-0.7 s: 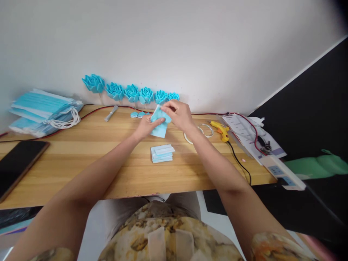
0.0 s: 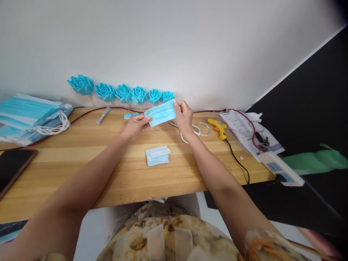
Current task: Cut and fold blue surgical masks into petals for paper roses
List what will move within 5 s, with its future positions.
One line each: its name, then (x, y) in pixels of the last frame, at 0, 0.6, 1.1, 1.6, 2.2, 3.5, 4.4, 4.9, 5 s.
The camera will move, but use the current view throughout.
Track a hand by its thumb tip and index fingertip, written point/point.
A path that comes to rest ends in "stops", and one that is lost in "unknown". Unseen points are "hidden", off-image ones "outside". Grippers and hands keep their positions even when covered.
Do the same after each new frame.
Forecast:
blue mask fabric piece: (162, 113) (160, 114) (161, 115) (159, 115) (166, 114) (146, 135) (147, 130) stops
blue mask fabric piece: hidden hidden hidden hidden (126, 122) (117, 145) stops
left hand: (152, 117)/(148, 124) (151, 115)/(146, 119) (152, 114)/(147, 119) (151, 114)/(145, 120) (126, 114)/(122, 121) (153, 136)/(151, 135) (145, 125)/(143, 126) (142, 124)/(140, 126) (142, 124)/(140, 126)
right hand: (175, 102)/(175, 109) (172, 106)/(173, 111) (173, 105)/(175, 113) (173, 106)/(174, 115) (177, 104)/(176, 108) (145, 129)/(144, 131) (151, 124)/(150, 112) (151, 123)/(154, 129) (151, 123)/(153, 128)

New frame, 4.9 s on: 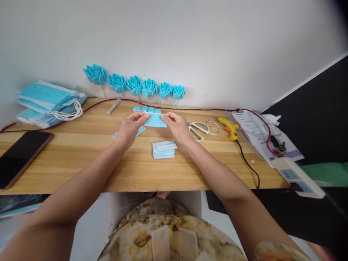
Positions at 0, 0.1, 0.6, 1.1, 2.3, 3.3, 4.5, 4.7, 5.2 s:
left hand: (151, 116)/(149, 118) (151, 116)/(149, 118) (151, 115)/(148, 119) (150, 115)/(147, 118) (154, 122)/(155, 123) (149, 116)/(145, 116) (152, 121)/(153, 123) (150, 120)/(151, 123) (151, 119)/(150, 121)
right hand: (160, 116)/(162, 122) (160, 116)/(161, 122) (159, 118)/(159, 118) (159, 118)/(158, 115) (156, 123)/(155, 123) (162, 121)/(161, 108) (155, 129)/(155, 129) (154, 128)/(156, 129) (155, 126)/(155, 112)

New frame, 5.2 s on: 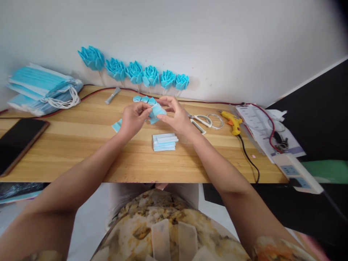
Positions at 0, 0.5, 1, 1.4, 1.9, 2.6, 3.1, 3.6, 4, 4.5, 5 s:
white-handled scissors: (197, 120) (197, 120) (197, 120) (197, 120) (197, 120) (197, 120) (197, 120) (195, 119) (193, 118) (206, 106) (163, 114)
blue mask fabric piece: (157, 112) (160, 116) (160, 116) (160, 116) (158, 113) (154, 110) (150, 107) (141, 101) (137, 98) (132, 89) (131, 95)
left hand: (152, 109)/(151, 111) (156, 114)/(156, 115) (156, 114)/(155, 118) (156, 114)/(156, 117) (157, 113)/(154, 117) (154, 110)/(151, 112) (152, 108)/(151, 106) (142, 103)/(139, 102) (137, 99)/(134, 98) (131, 91)/(127, 89) (129, 97)/(127, 94)
right hand: (156, 116)/(156, 101) (161, 108)/(160, 111) (164, 106)/(162, 109) (164, 106)/(162, 109) (156, 114)/(156, 101) (162, 115)/(158, 98) (166, 111)/(159, 96) (195, 123)/(195, 121) (196, 123)/(198, 119) (195, 105)/(189, 102) (166, 105)/(153, 113)

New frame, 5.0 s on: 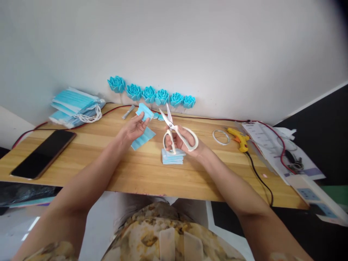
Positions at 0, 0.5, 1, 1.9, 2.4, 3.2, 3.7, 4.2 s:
blue mask fabric piece: (145, 112) (146, 113) (155, 117) (154, 118) (153, 117) (151, 116) stops
left hand: (142, 113)/(142, 112) (144, 114)/(144, 113) (153, 120)/(154, 118) (154, 118)/(154, 118) (152, 118)/(153, 117) (154, 115)/(152, 116) stops
right hand: (176, 123)/(164, 129) (173, 130)/(161, 136) (171, 129)/(161, 135) (176, 120)/(164, 132) (173, 122)/(163, 132) (175, 130)/(162, 135) (175, 129)/(161, 136) (173, 130)/(160, 136)

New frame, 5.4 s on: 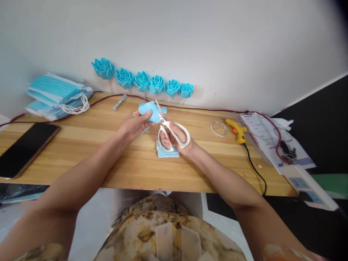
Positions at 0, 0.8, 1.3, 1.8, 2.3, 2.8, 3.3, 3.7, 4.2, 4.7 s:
white-handled scissors: (168, 128) (168, 127) (168, 128) (167, 127) (168, 127) (168, 126) (168, 127) (176, 118) (193, 123) (200, 127)
blue mask fabric piece: (151, 112) (150, 112) (147, 112) (150, 114) (153, 117) (152, 117) (152, 116) (151, 116) (151, 116) (154, 120)
left hand: (155, 111)/(154, 111) (154, 111)/(153, 110) (150, 106)/(150, 109) (154, 110)/(154, 111) (157, 115)/(157, 115) (157, 114)/(157, 116) (156, 114)/(156, 116) (156, 112)/(154, 115) (155, 113)/(152, 115) (160, 117)/(156, 119)
right hand: (169, 119)/(162, 125) (169, 121)/(160, 120) (170, 121)/(162, 128) (170, 121)/(157, 124) (170, 120)/(162, 125) (171, 120)/(161, 123) (169, 122)/(162, 125) (183, 113)/(166, 114) (193, 128)/(191, 117) (186, 119)/(185, 117)

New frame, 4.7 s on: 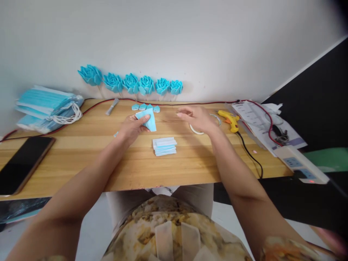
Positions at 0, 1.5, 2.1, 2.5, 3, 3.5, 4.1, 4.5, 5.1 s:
blue mask fabric piece: (147, 120) (157, 122) (156, 122) (154, 119) (158, 120) (159, 118) (157, 122) stops
left hand: (152, 116)/(149, 118) (154, 118)/(152, 120) (152, 116)/(152, 120) (150, 114)/(150, 119) (154, 121)/(155, 121) (153, 117)/(155, 117) (157, 120)/(154, 126) (157, 120)/(154, 126) (154, 116)/(151, 127)
right hand: (178, 115)/(177, 113) (158, 120)/(163, 124) (159, 120)/(163, 126) (160, 118)/(161, 127) (163, 119)/(161, 120) (163, 116)/(164, 104) (160, 120)/(161, 107) (159, 121)/(160, 126) (156, 126)/(166, 131)

